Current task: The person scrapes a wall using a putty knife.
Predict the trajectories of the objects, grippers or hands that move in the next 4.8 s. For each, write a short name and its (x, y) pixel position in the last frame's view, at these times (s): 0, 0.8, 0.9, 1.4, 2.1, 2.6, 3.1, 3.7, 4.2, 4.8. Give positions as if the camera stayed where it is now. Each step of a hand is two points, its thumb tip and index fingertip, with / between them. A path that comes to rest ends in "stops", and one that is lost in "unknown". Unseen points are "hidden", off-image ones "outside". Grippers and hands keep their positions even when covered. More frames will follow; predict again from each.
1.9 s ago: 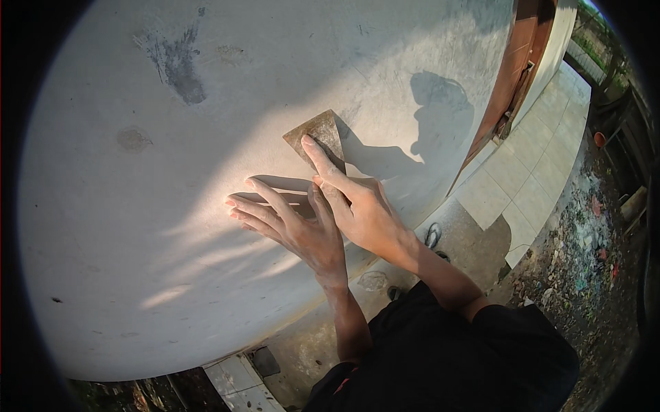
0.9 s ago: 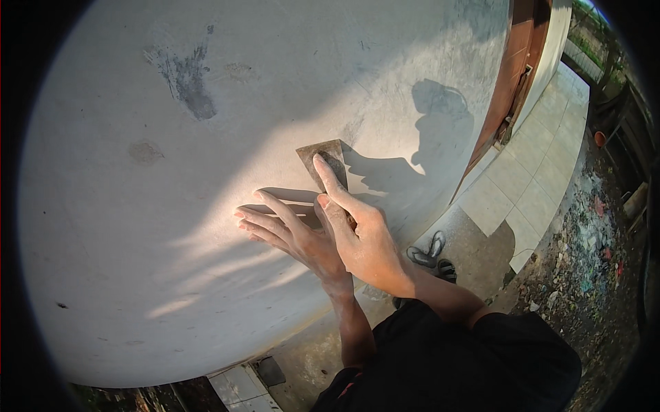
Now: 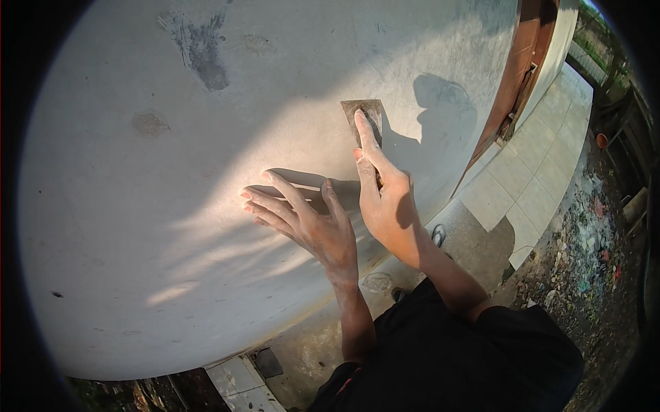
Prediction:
metal putty knife: (369, 134) (375, 152) (394, 113) (385, 153) (394, 134) (396, 132) (391, 148) (386, 151) (392, 136) (396, 125)
left hand: (329, 181)/(267, 171) (328, 177)/(263, 174) (330, 177)/(263, 173) (327, 177)/(259, 173) (329, 178)/(261, 173) (329, 176)/(259, 173) (330, 178)/(259, 177) (330, 178)/(258, 177) (326, 178)/(255, 178) (325, 179)/(251, 180)
right hand: (361, 162)/(359, 124) (373, 171)/(371, 134) (385, 147)/(385, 110) (383, 170)/(379, 137) (385, 161)/(386, 127) (386, 161)/(387, 128) (383, 166)/(385, 129) (379, 165)/(383, 127) (382, 166)/(385, 130) (384, 157)/(387, 121)

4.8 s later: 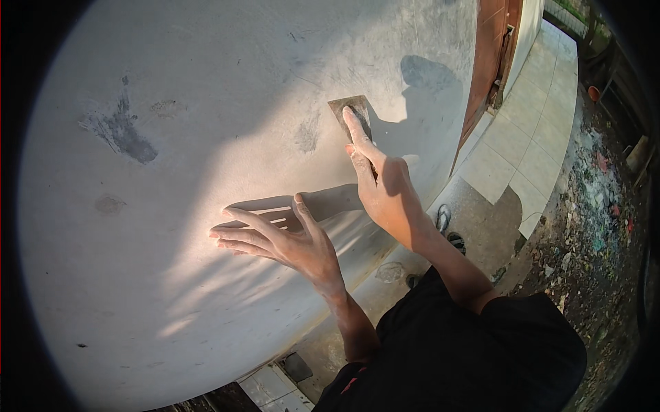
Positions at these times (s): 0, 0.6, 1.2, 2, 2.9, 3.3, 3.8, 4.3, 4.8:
metal putty knife: (359, 125) (359, 122) (355, 117) (352, 157) (352, 121) (350, 118) (343, 120) (345, 132) (332, 104)
right hand: (353, 162)/(349, 122) (353, 158)/(351, 116) (350, 159)/(346, 117) (344, 179)/(345, 133) (348, 161)/(343, 121) (346, 150)/(342, 111) (351, 159)/(328, 117) (343, 165)/(328, 118) (337, 146)/(320, 92)

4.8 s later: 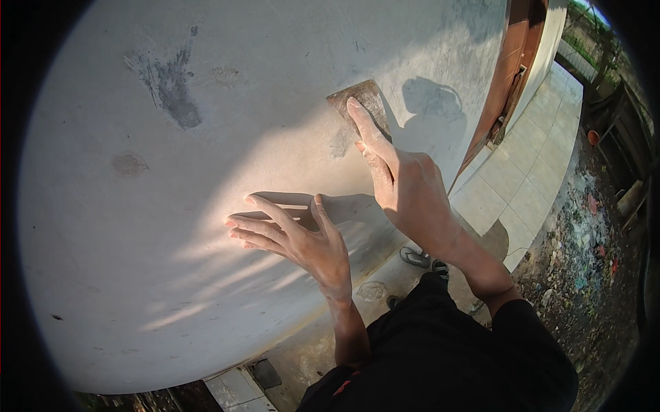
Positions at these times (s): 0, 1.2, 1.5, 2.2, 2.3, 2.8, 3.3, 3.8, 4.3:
metal putty knife: (369, 117) (357, 150) (354, 160) (339, 136) (331, 122) (356, 162) (349, 131) (336, 154) (336, 155)
right hand: (366, 158)/(361, 104) (350, 184)/(339, 136) (347, 190)/(336, 148) (339, 177)/(321, 130) (336, 168)/(316, 118) (350, 193)/(341, 150) (349, 171)/(334, 129) (332, 189)/(320, 145) (331, 196)/(320, 147)

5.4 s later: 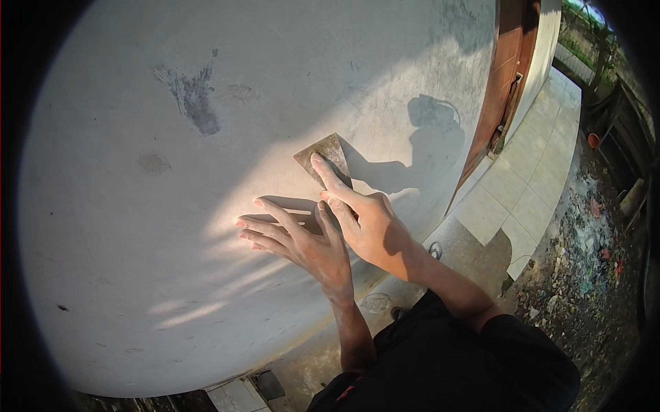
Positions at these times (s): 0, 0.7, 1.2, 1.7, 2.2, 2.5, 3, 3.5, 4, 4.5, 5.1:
metal putty knife: (332, 170) (328, 130) (347, 146) (347, 94) (382, 106) (393, 92) (392, 64) (383, 100) (382, 156) (388, 165) (354, 132)
right hand: (329, 196)/(322, 151) (322, 170)/(313, 122) (339, 172)/(332, 128) (343, 128)/(336, 85) (378, 137)/(375, 102) (398, 125)/(394, 96) (397, 95)/(393, 75) (378, 132)/(375, 95) (376, 182)/(372, 141) (392, 178)/(368, 151) (363, 142)/(336, 143)

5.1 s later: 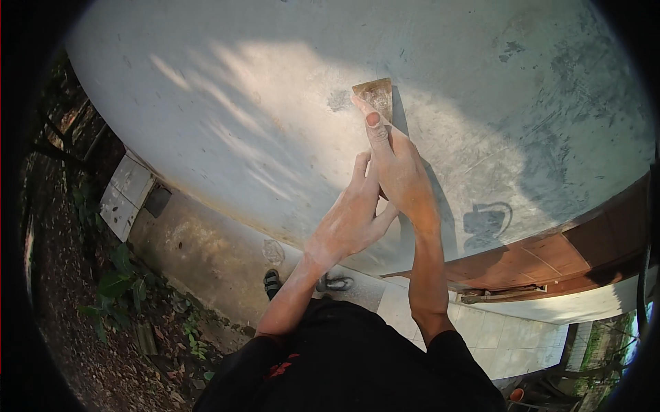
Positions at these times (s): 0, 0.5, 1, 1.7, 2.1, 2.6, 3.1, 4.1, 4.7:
metal putty knife: (379, 113) (354, 93) (336, 114) (329, 116) (307, 79) (317, 83) (330, 111) (327, 112) (329, 106)
left hand: (393, 201)/(384, 152) (366, 124)/(343, 85) (341, 150)/(330, 105) (325, 152)/(319, 103) (314, 131)/(304, 77) (322, 129)/(308, 78) (328, 152)/(320, 101) (327, 154)/(321, 104) (327, 142)/(313, 94)
right hand: (367, 115)/(366, 108) (426, 100)/(427, 78) (462, 40)/(452, 22) (463, 41)/(450, 27) (447, 55)/(432, 41) (428, 71)/(416, 60) (430, 75)/(418, 65) (427, 83)/(417, 75) (429, 81)/(419, 75)

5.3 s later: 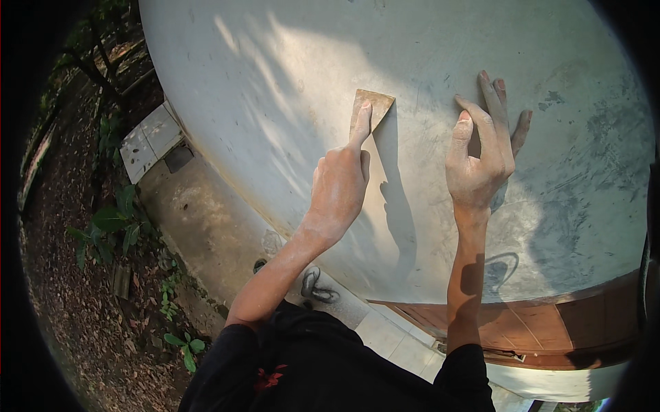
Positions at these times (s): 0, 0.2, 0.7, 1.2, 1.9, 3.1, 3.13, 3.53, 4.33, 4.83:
metal putty knife: (367, 117) (370, 123) (368, 111) (362, 105) (356, 103) (366, 100) (367, 113) (364, 103) (365, 106) (367, 116)
left hand: (356, 155)/(358, 107) (356, 155)/(363, 105) (358, 147)/(360, 95) (350, 148)/(355, 100) (345, 135)/(348, 85) (353, 141)/(356, 91) (354, 147)/(357, 97) (354, 144)/(355, 96) (355, 142)/(358, 92) (355, 148)/(355, 98)

